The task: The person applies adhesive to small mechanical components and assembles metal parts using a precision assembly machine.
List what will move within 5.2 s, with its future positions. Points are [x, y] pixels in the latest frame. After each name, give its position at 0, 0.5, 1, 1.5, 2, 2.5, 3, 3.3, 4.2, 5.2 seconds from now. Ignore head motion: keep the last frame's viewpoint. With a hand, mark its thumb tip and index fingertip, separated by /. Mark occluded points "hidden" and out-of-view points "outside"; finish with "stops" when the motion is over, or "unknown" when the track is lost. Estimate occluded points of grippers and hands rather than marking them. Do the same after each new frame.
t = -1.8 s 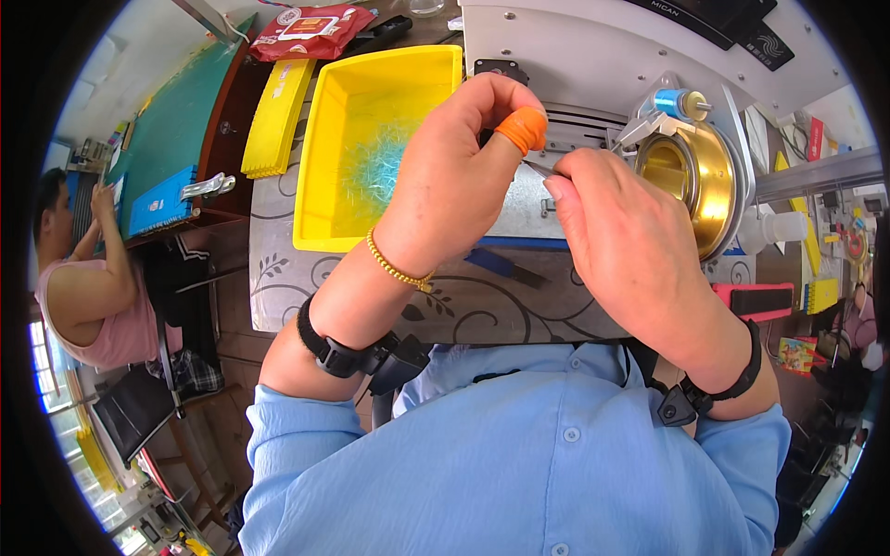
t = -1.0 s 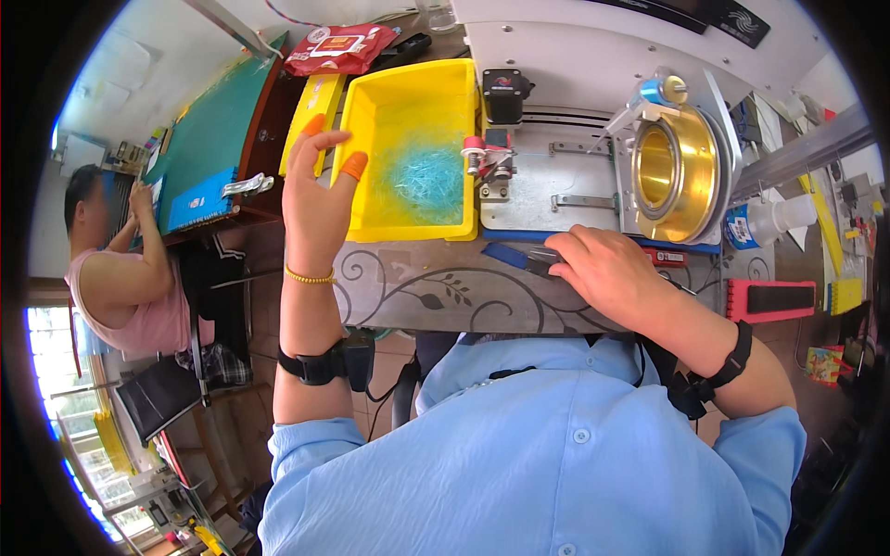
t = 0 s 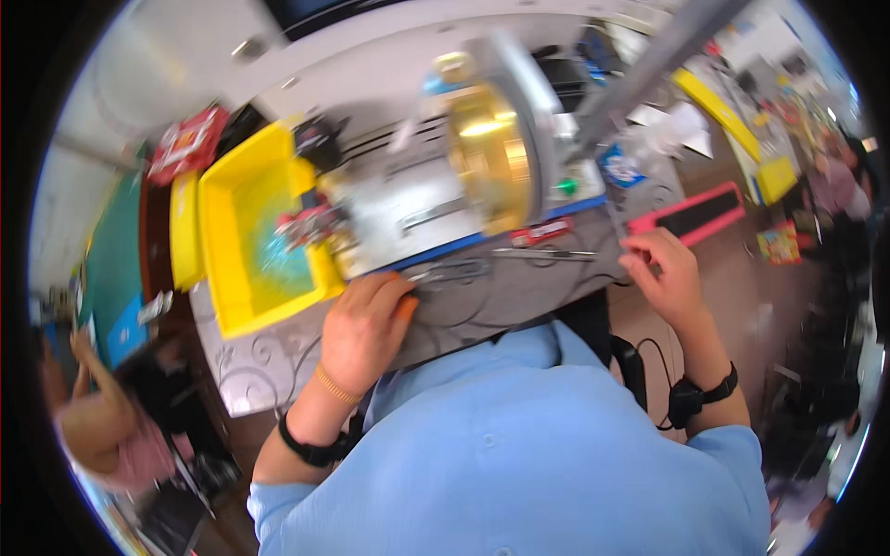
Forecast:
left hand: [410, 311]/[411, 292] [465, 302]/[463, 275] [410, 314]/[414, 294] [430, 316]/[435, 295] [563, 306]/[575, 249] [642, 124]/[623, 105] [635, 160]/[637, 172] [618, 202]/[622, 217] [612, 273]/[606, 275] [645, 287]/[644, 237]
right hand: [622, 260]/[628, 244] [524, 292]/[523, 279] [343, 211]/[337, 195] [326, 208]/[322, 196] [661, 181]/[656, 162] [684, 72]/[663, 59] [692, 66]/[680, 64] [654, 105]/[646, 106] [659, 85]/[654, 81] [838, 361]/[841, 346]

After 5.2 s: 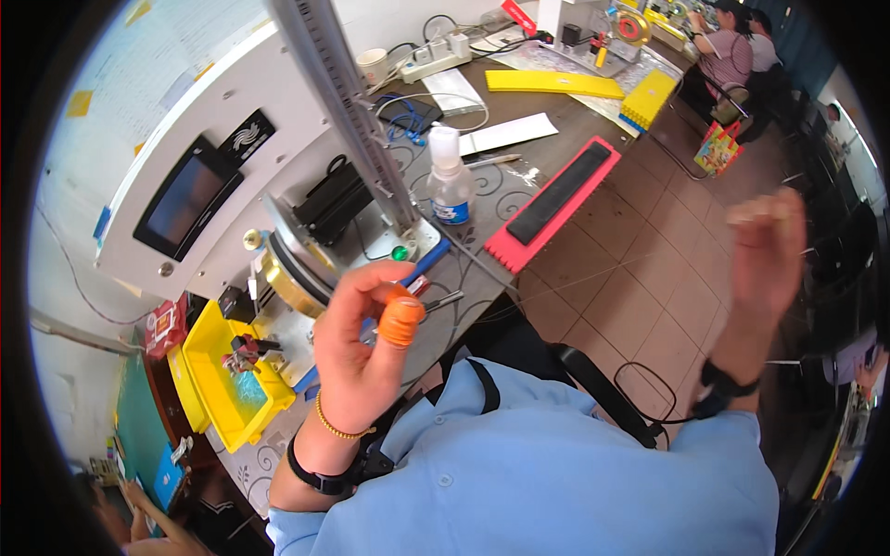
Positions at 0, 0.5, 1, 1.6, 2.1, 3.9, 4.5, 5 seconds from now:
left hand: [417, 307]/[405, 269] [510, 283]/[513, 235] [506, 283]/[513, 238] [499, 285]/[510, 238] [490, 281]/[504, 236] [497, 283]/[510, 239] [485, 275]/[499, 231] [486, 273]/[500, 231]
right hand: [780, 219]/[773, 200] [660, 184]/[658, 185] [617, 169]/[618, 171] [681, 200]/[679, 201] [698, 227]/[696, 228] [615, 171]/[619, 171] [621, 175]/[623, 152] [615, 182]/[610, 154]

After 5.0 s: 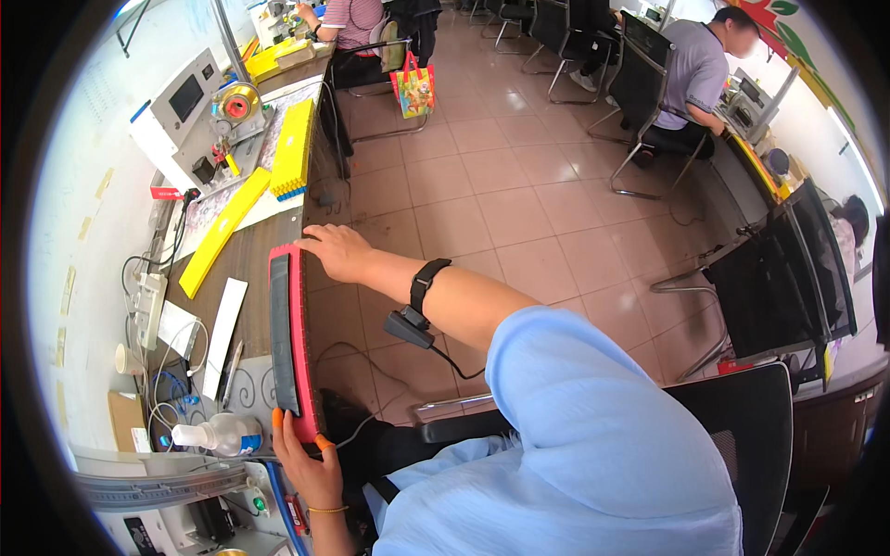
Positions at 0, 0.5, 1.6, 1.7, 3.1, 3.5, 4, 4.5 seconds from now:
right hand: [323, 255]/[297, 242] [321, 259]/[296, 248] [314, 253]/[290, 237] [306, 254]/[283, 235] outside outside [284, 290]/[289, 295] [320, 253]/[326, 250]

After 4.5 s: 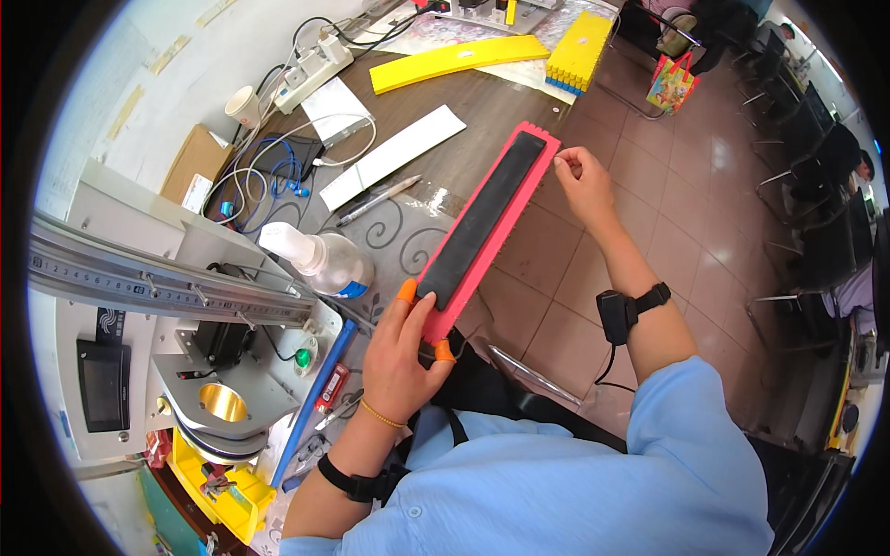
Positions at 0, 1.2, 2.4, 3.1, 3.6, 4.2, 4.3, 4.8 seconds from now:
metal tweezers: [338, 411] [338, 411] [338, 411] [338, 411] hidden hidden hidden [327, 494]
right hand: [557, 161]/[561, 162] [551, 137]/[549, 137] [233, 269]/[246, 262] [213, 230]/[230, 220] [252, 262]/[270, 255] [284, 297]/[295, 300] [284, 294]/[294, 299] [267, 313]/[279, 316]

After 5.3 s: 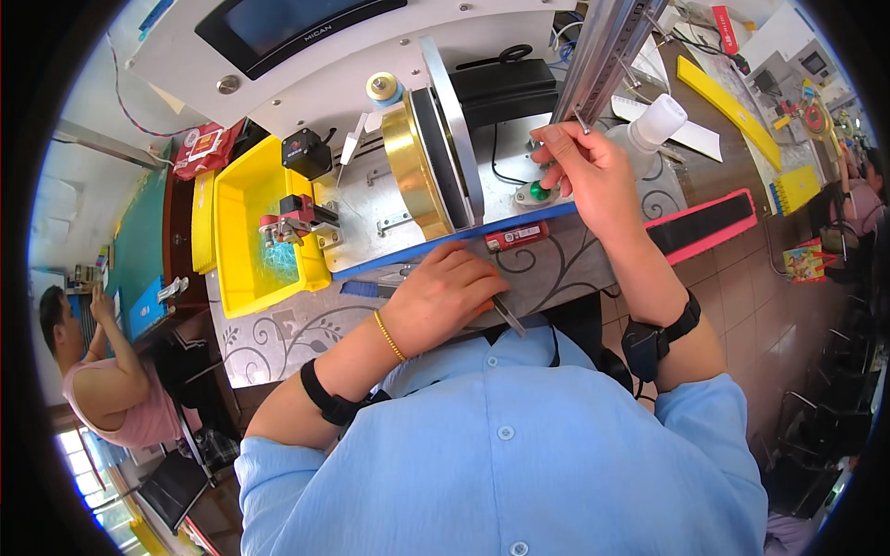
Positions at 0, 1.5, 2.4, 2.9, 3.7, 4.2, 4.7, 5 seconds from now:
metal tweezers: [508, 316] [480, 294] stops
brass winding wheel with blue thread spool: [414, 167] [414, 167] [414, 167] [414, 167] [414, 167] [414, 167] [400, 185] [382, 184]
left hand: [485, 307]/[504, 285] [420, 172]/[434, 164] [319, 256]/[315, 247] [367, 264]/[369, 254] [362, 186]/[383, 174] [367, 209]/[399, 183] [377, 199]/[387, 194] [371, 184]/[379, 174]
right hand: [548, 131]/[534, 139] [477, 142]/[457, 152] [327, 213]/[330, 208] [332, 211]/[335, 200] [333, 170]/[328, 146] [375, 202]/[365, 196] [397, 202]/[363, 164] [366, 182]/[341, 163]

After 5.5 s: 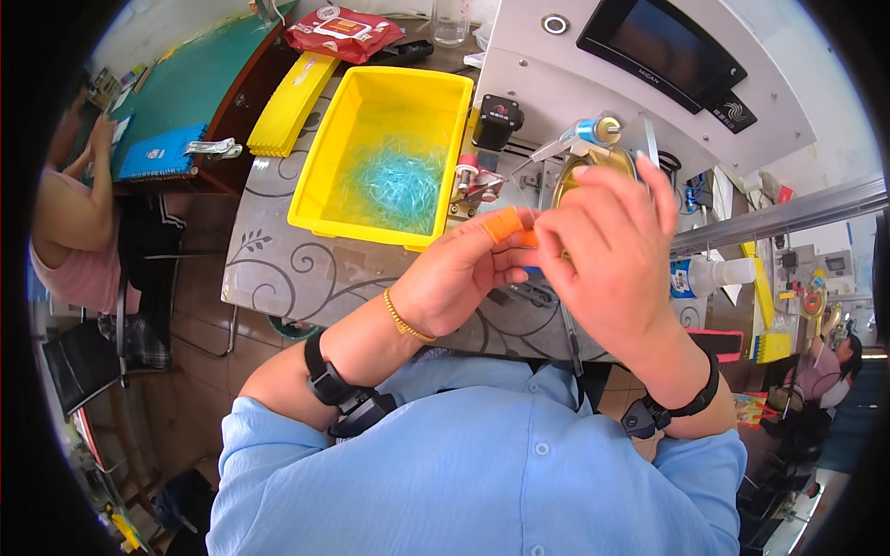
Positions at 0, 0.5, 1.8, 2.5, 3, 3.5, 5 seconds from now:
metal tweezers: [572, 338] [572, 338] [579, 312] [583, 310] [586, 310] [585, 308] [605, 318]
small white glue bottle: [736, 272] [736, 272] [736, 272] [736, 272] [736, 272] [736, 272] [797, 317]
left hand: [514, 218]/[542, 214] [460, 200]/[475, 205] [449, 213]/[444, 209] [449, 214]/[446, 209] [450, 213]/[447, 208] [448, 213]/[445, 208] [455, 206]/[463, 208]
right hand: [560, 223]/[563, 222] [583, 353]/[599, 333] [589, 329]/[600, 313] [588, 329]/[600, 313] [590, 328]/[601, 313] [590, 328]/[601, 313] [795, 320]/[793, 316]

